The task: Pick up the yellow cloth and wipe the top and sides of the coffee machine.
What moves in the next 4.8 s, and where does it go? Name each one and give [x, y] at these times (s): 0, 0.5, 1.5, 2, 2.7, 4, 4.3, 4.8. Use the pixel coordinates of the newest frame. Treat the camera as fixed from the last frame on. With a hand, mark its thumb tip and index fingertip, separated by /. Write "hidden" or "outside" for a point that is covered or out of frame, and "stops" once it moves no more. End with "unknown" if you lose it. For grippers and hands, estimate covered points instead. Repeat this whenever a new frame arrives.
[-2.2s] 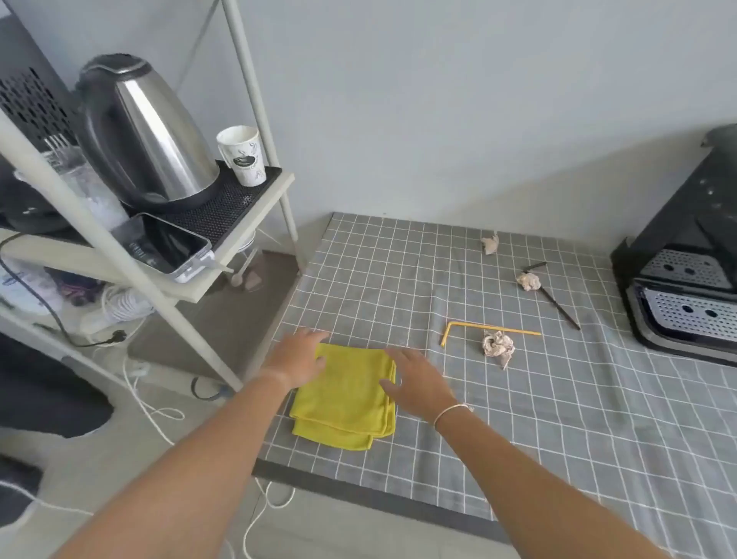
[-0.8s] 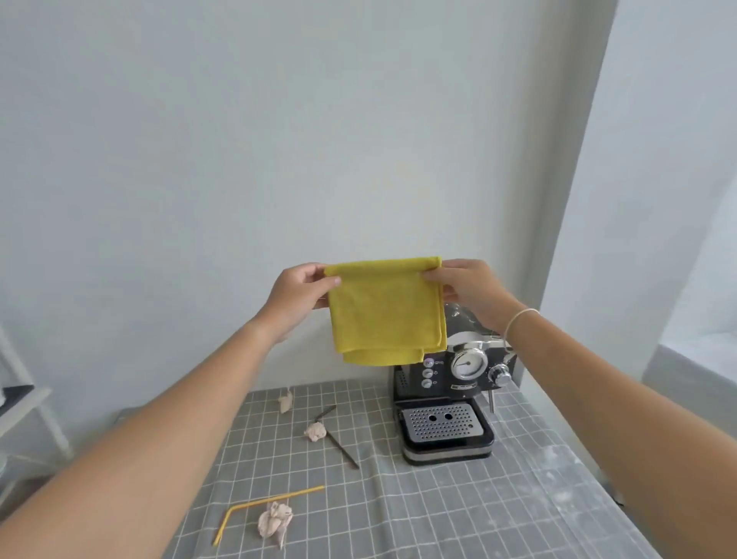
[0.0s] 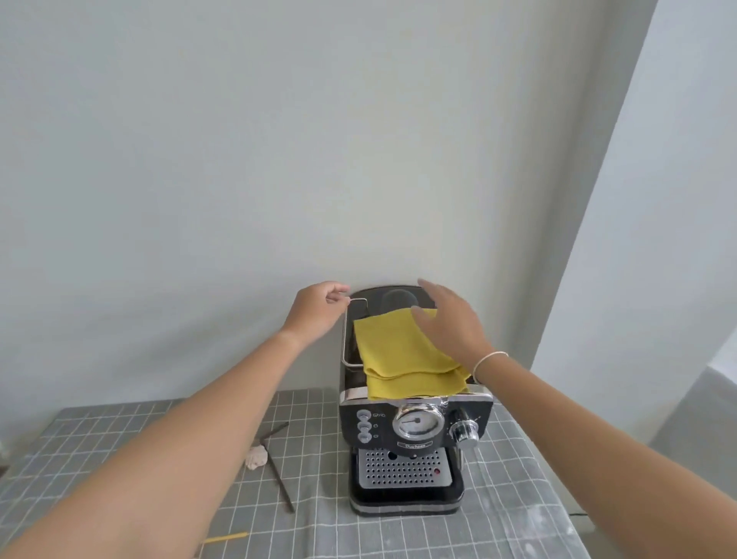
yellow cloth: [405, 353] [399, 359] [401, 352] [391, 314] [392, 355] [394, 313] [400, 356] [396, 321]
left hand: [346, 296]/[349, 289] [349, 311]/[350, 298] stops
right hand: [415, 305]/[420, 277] [371, 344]/[386, 312] [389, 328]/[395, 304] [388, 294]/[385, 287] [377, 346]/[379, 316] [387, 296]/[391, 289] [389, 340]/[394, 313] [386, 303]/[390, 287]

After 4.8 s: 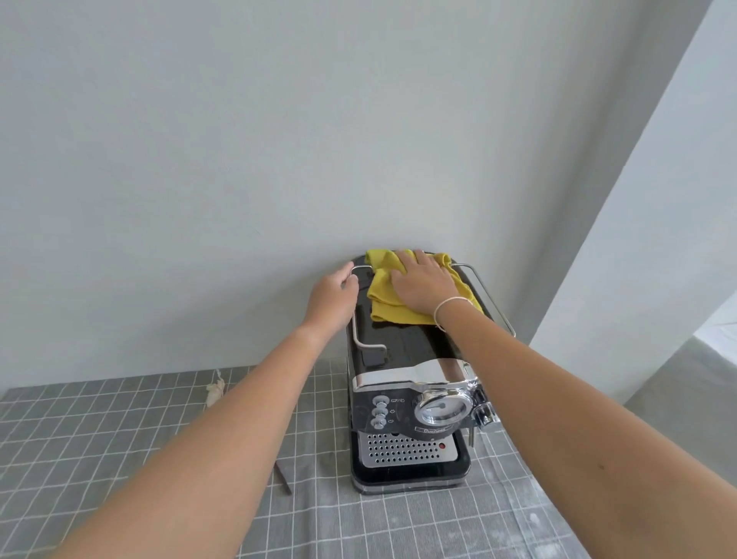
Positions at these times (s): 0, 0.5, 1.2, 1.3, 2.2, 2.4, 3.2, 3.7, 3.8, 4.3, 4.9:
yellow cloth: [409, 290] [411, 304] [421, 324] [420, 310] [405, 278] [408, 298] [363, 301] [340, 313] [340, 318] [337, 336] [360, 310]
left hand: [352, 276]/[351, 261] [351, 275]/[351, 260] [354, 272]/[353, 257] [355, 273]/[354, 258] [349, 274]/[351, 258] [350, 274]/[350, 260] [329, 248]/[350, 265] [297, 280]/[316, 281] [300, 292]/[319, 291] [277, 310]/[290, 321] [352, 279]/[369, 296]
right hand: [396, 270]/[397, 252] [397, 283]/[391, 265] [402, 303]/[402, 274] [403, 287]/[407, 261] [391, 260]/[406, 253] [384, 285]/[402, 258] [358, 261]/[355, 250] [342, 281]/[338, 274] [347, 280]/[341, 274] [358, 296]/[352, 278] [392, 293]/[396, 270]

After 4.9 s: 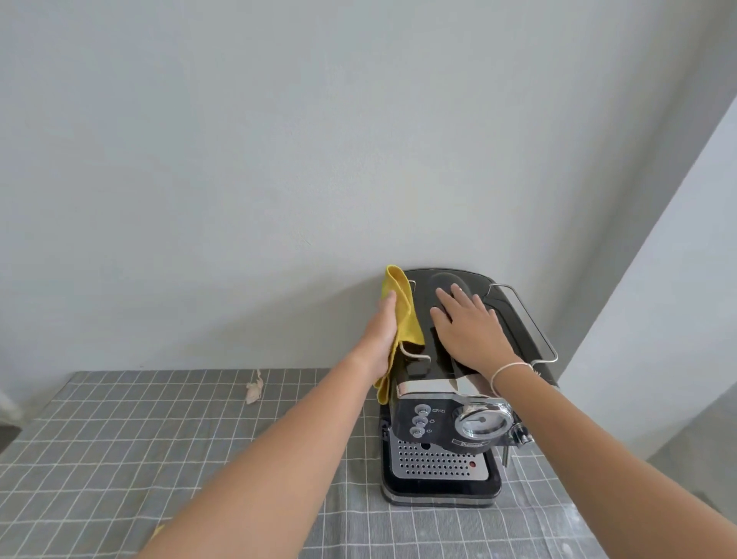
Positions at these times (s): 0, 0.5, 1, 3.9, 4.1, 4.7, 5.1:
yellow cloth: [401, 323] [399, 316] [411, 336] hidden [404, 356] [334, 452] [300, 552]
left hand: [396, 293]/[410, 310] [410, 279]/[410, 289] [401, 300]/[400, 287] unknown
right hand: [435, 308]/[438, 287] [437, 306]/[441, 285] [434, 308]/[439, 289] [435, 308]/[435, 287] [437, 308]/[437, 287] [411, 337]/[393, 324] [361, 482]/[341, 459]

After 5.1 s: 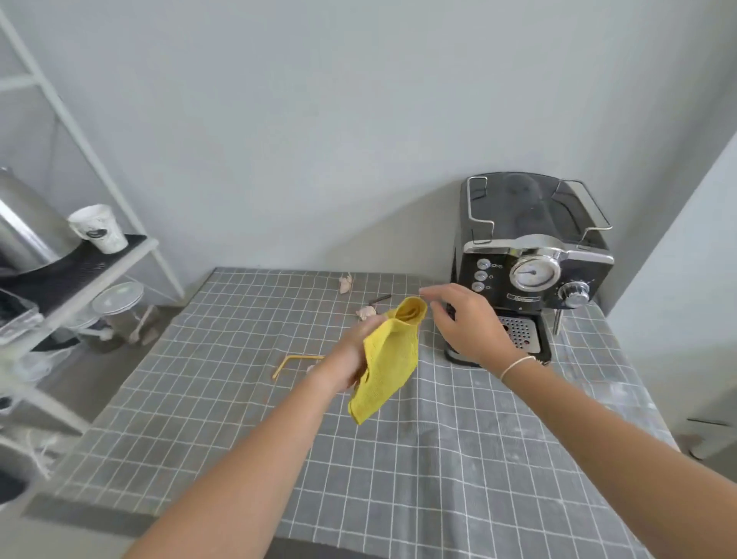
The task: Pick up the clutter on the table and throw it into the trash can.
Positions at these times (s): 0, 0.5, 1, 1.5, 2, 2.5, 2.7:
yellow cloth: [388, 357] [393, 436] stops
yellow bendy straw: [297, 357] [297, 357] [309, 356] [310, 336] [326, 353] [317, 332] [325, 285]
black bendy straw: [380, 300] [380, 300] [380, 300] [380, 300] [379, 304] [360, 303] [367, 298]
large crumpled tissue: [324, 383] [324, 383] [324, 383] [324, 383] [324, 382] [310, 352] [320, 306]
left hand: [401, 318]/[405, 335] [339, 345]/[352, 343] [305, 357]/[311, 356] [301, 346]/[311, 341] [321, 369]/[324, 355] [310, 345]/[306, 343] [320, 300]/[316, 297]
right hand: [435, 301]/[420, 290] [415, 334]/[407, 329] [345, 345]/[344, 341] [374, 330]/[376, 321] [386, 314]/[386, 312] [366, 318]/[368, 310] [376, 317]/[376, 317]

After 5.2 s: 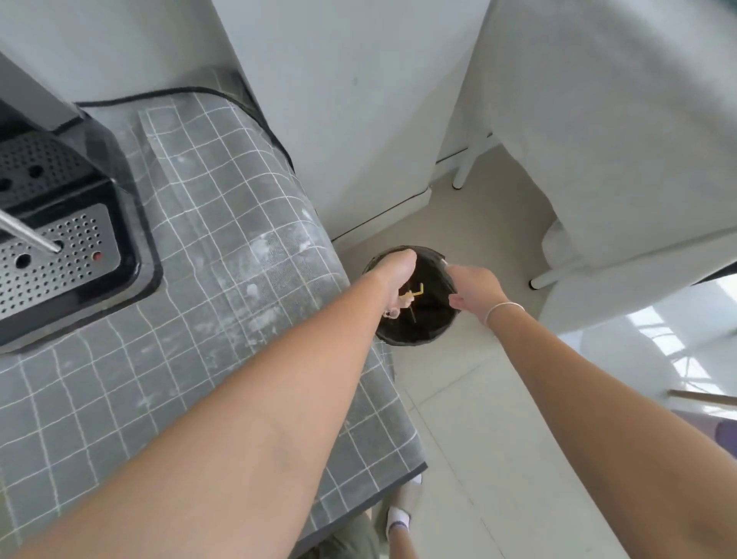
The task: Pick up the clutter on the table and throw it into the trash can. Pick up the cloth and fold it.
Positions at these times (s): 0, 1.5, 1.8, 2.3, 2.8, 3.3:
left hand: [414, 264]/[417, 271] outside outside outside outside outside
right hand: [452, 286]/[458, 272] outside outside outside outside outside

